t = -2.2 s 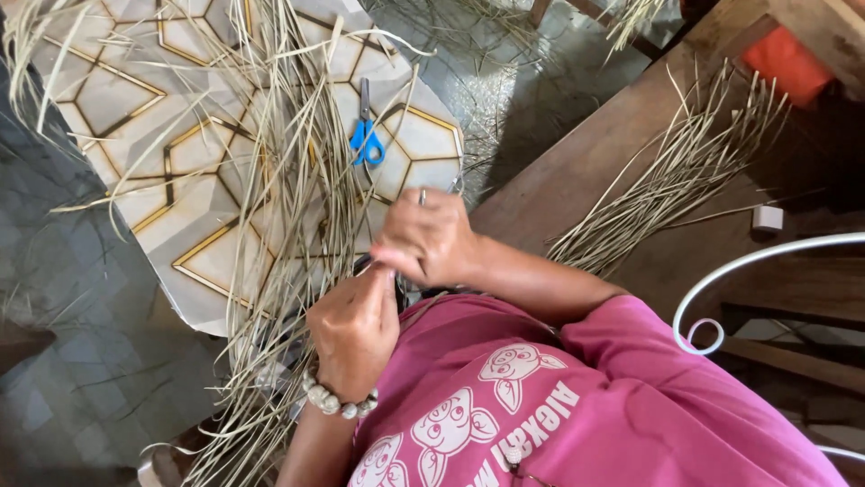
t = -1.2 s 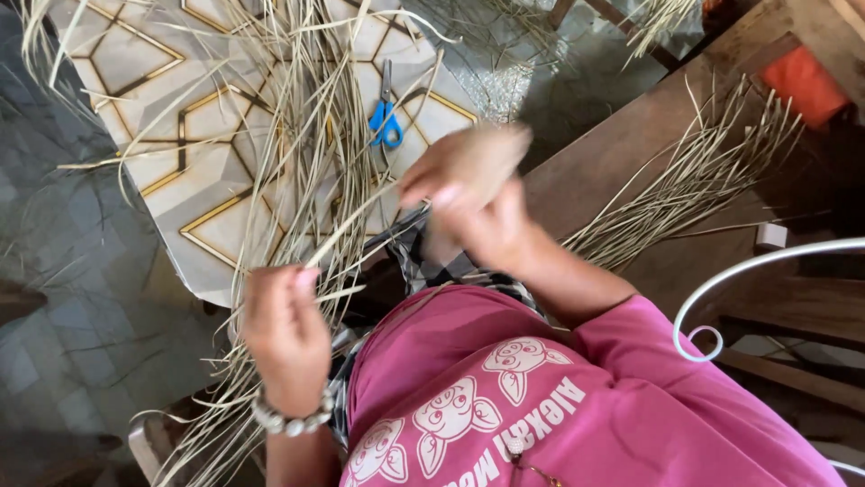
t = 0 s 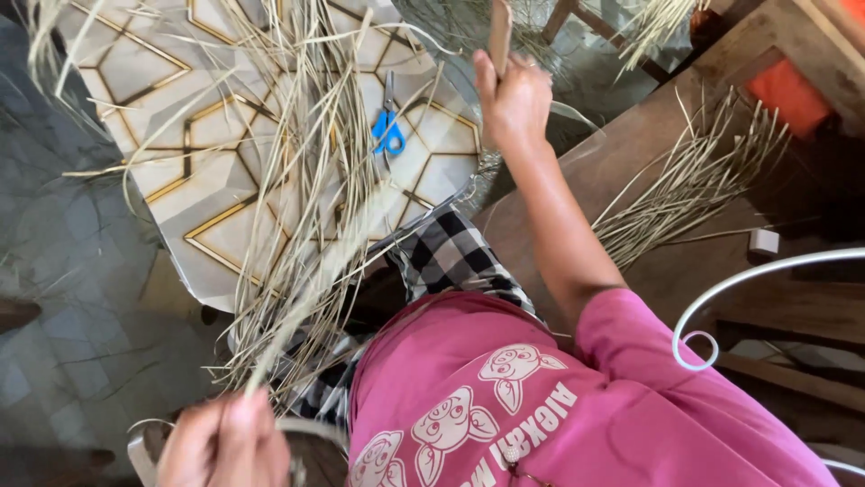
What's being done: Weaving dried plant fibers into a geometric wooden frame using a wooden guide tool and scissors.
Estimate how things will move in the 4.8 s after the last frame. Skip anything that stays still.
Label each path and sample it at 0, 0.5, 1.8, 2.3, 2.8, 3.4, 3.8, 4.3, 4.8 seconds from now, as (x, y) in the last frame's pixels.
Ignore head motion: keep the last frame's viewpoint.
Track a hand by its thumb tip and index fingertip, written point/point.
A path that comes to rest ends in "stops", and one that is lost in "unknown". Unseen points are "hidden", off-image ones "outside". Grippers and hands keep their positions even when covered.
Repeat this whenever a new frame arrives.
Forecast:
flat wooden guide tool: (500, 47) (363, 263) (311, 277) (315, 166) (301, 286) (363, 56) (330, 346) (361, 117) (340, 286)
single dried fiber strip: (318, 284) (356, 285) (392, 338) (344, 268) (305, 340) (331, 278) (347, 381) (336, 287) (332, 338)
left hand: (249, 399)/(264, 406) (359, 301)/(354, 295) (358, 308)/(364, 291) (341, 343)/(351, 334) (314, 340)/(313, 341) (308, 404)/(312, 405) (337, 366)/(324, 343) (315, 386)/(325, 385) (324, 348)/(328, 343)
right hand: (481, 56)/(479, 85) (343, 280)/(322, 250) (312, 284)/(338, 267) (291, 164)/(345, 182) (282, 315)/(300, 303) (343, 64)/(374, 81) (310, 355)/(310, 341) (351, 115)/(356, 116) (325, 320)/(339, 309)

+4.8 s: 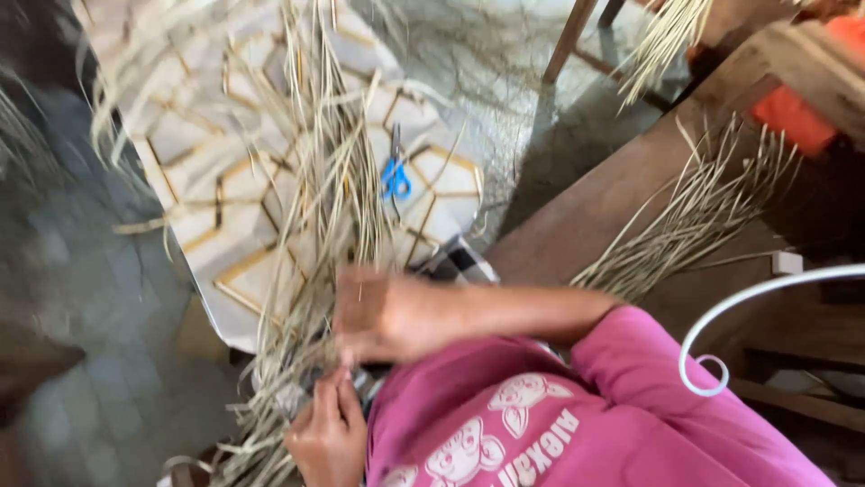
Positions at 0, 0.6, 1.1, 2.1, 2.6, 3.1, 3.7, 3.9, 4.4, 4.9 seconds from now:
flat wooden guide tool: (351, 318) (408, 261) (456, 226) (443, 258) (449, 258) (436, 268) (428, 346) (402, 340) (462, 297) (503, 259)
single dried fiber strip: (346, 368) (339, 329) (349, 319) (371, 294) (366, 307) (327, 331) (381, 410) (383, 393) (384, 374) (384, 357)
left hand: (340, 379)/(344, 374) (282, 400)/(278, 396) (261, 410)/(262, 406) (314, 342)/(313, 335) (302, 346)/(306, 336) (194, 400)/(213, 415) (316, 486)/(321, 480) (321, 474)/(324, 468) outside outside
right hand: (337, 350)/(351, 340) (426, 247)/(410, 259) (460, 232)/(453, 220) (441, 255)/(413, 245) (416, 259)/(405, 258) (420, 286)/(424, 286) (420, 364)/(417, 366) (417, 345)/(420, 338) (474, 306)/(471, 293) (508, 278)/(510, 270)

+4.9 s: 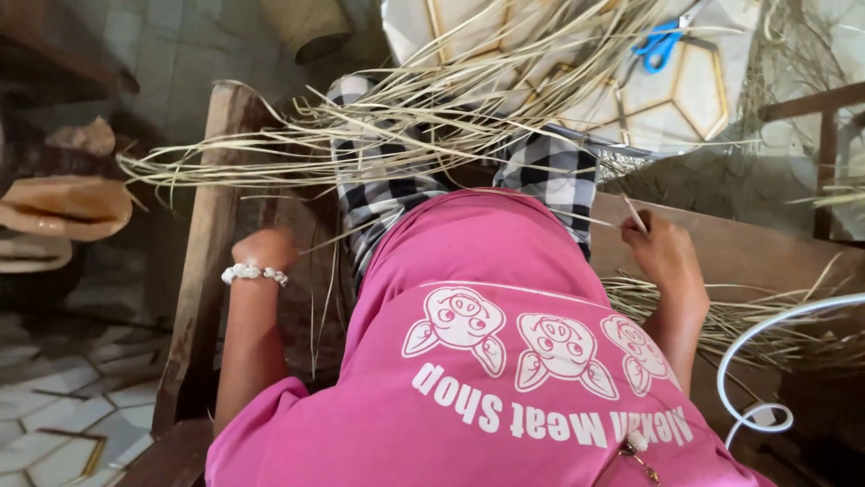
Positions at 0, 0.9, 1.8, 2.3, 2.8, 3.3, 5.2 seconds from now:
flat wooden guide tool: (635, 216) (594, 212) (585, 225) (653, 194) (584, 251) (680, 182) (760, 77)
single dried fiber strip: (466, 191) (520, 166) (516, 197) (557, 178) (521, 191) (596, 161) (589, 72)
left hand: (288, 241)/(282, 252) (455, 162)/(465, 164) (468, 176)/(466, 158) (486, 188)/(487, 185) (463, 167)/(464, 159) (487, 181)/(489, 178) unknown
right hand: (621, 235)/(627, 230) (588, 222)/(594, 213) (585, 237)/(582, 216) (614, 176)/(621, 170) (564, 226)/(561, 217) (658, 162)/(642, 143) (678, 77)/(672, 84)

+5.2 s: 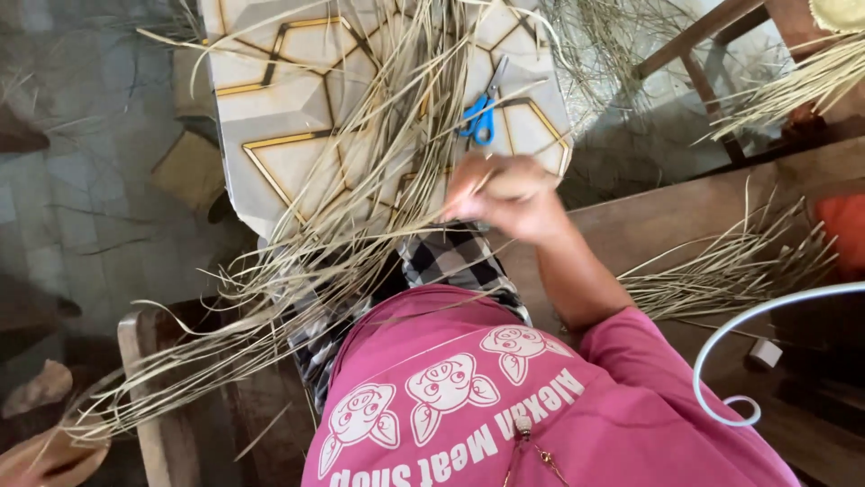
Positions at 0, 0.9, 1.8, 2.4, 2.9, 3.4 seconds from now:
flat wooden guide tool: (516, 181) (562, 92) (399, 209) (365, 245) (485, 7) (419, 283)
single dried fiber strip: (378, 235) (415, 226) (345, 240) (355, 252) (397, 203) (381, 186)
right hand: (453, 207)/(453, 211) (533, 79)/(590, 35) (351, 211)/(390, 213) (339, 247)/(372, 238) outside (368, 299)/(343, 253)

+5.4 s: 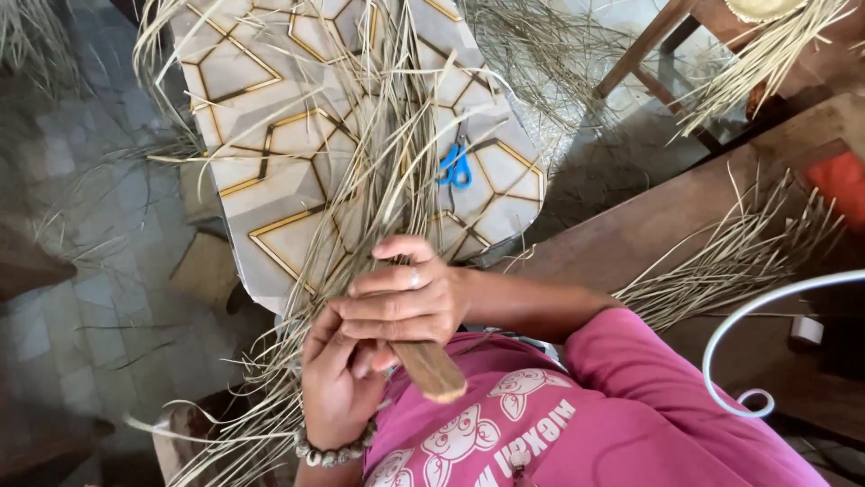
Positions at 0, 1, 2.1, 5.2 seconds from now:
flat wooden guide tool: (416, 345) (596, 122) (488, 357) (478, 324)
single dried fiber strip: (383, 223) (349, 261) (430, 252) (422, 289)
left hand: (348, 322)/(358, 311) (341, 352)/(344, 350) (384, 366)/(397, 372) (433, 390)/(409, 360)
right hand: (378, 362)/(349, 325) (618, 108)/(565, 116) (454, 387)/(415, 348) (427, 340)/(423, 332)

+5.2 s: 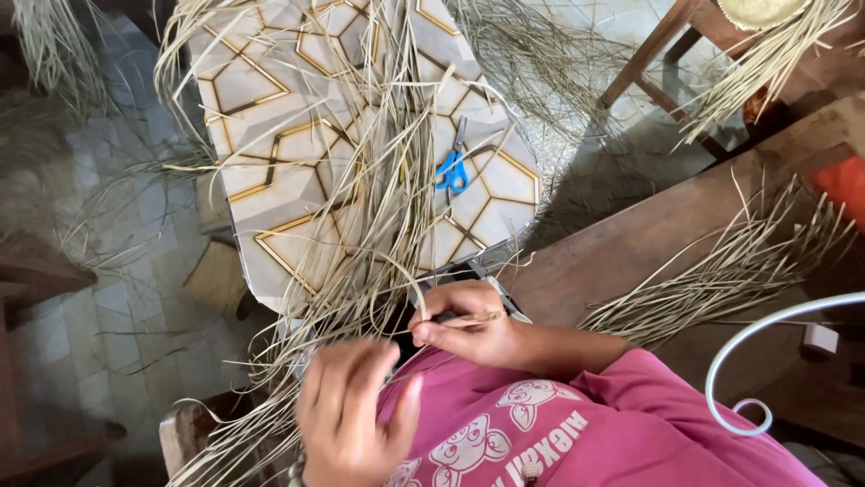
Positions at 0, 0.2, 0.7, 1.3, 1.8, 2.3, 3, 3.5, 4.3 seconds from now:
flat wooden guide tool: (466, 321) (469, 324) (493, 282) (609, 204) (488, 257) (429, 310) (559, 96) (373, 336) (347, 331)
single dried fiber strip: (412, 287) (418, 289) (455, 253) (454, 268) (426, 326) (411, 323) (310, 283) (353, 329) (347, 333)
left hand: (417, 379)/(396, 351) (423, 359)/(407, 333) (403, 343)/(415, 329) (295, 361)/(314, 349) (365, 328)/(366, 323) (408, 321)/(405, 317) (304, 359)/(307, 342) (356, 343)/(355, 336) (359, 349)/(370, 356)
right hand: (416, 336)/(414, 328) (419, 337)/(419, 329) (453, 293)/(455, 302) (608, 202)/(603, 194) (464, 260)/(445, 258) (398, 304)/(403, 298) (567, 63)/(522, 75) (362, 355)/(354, 341) (329, 345)/(357, 324)

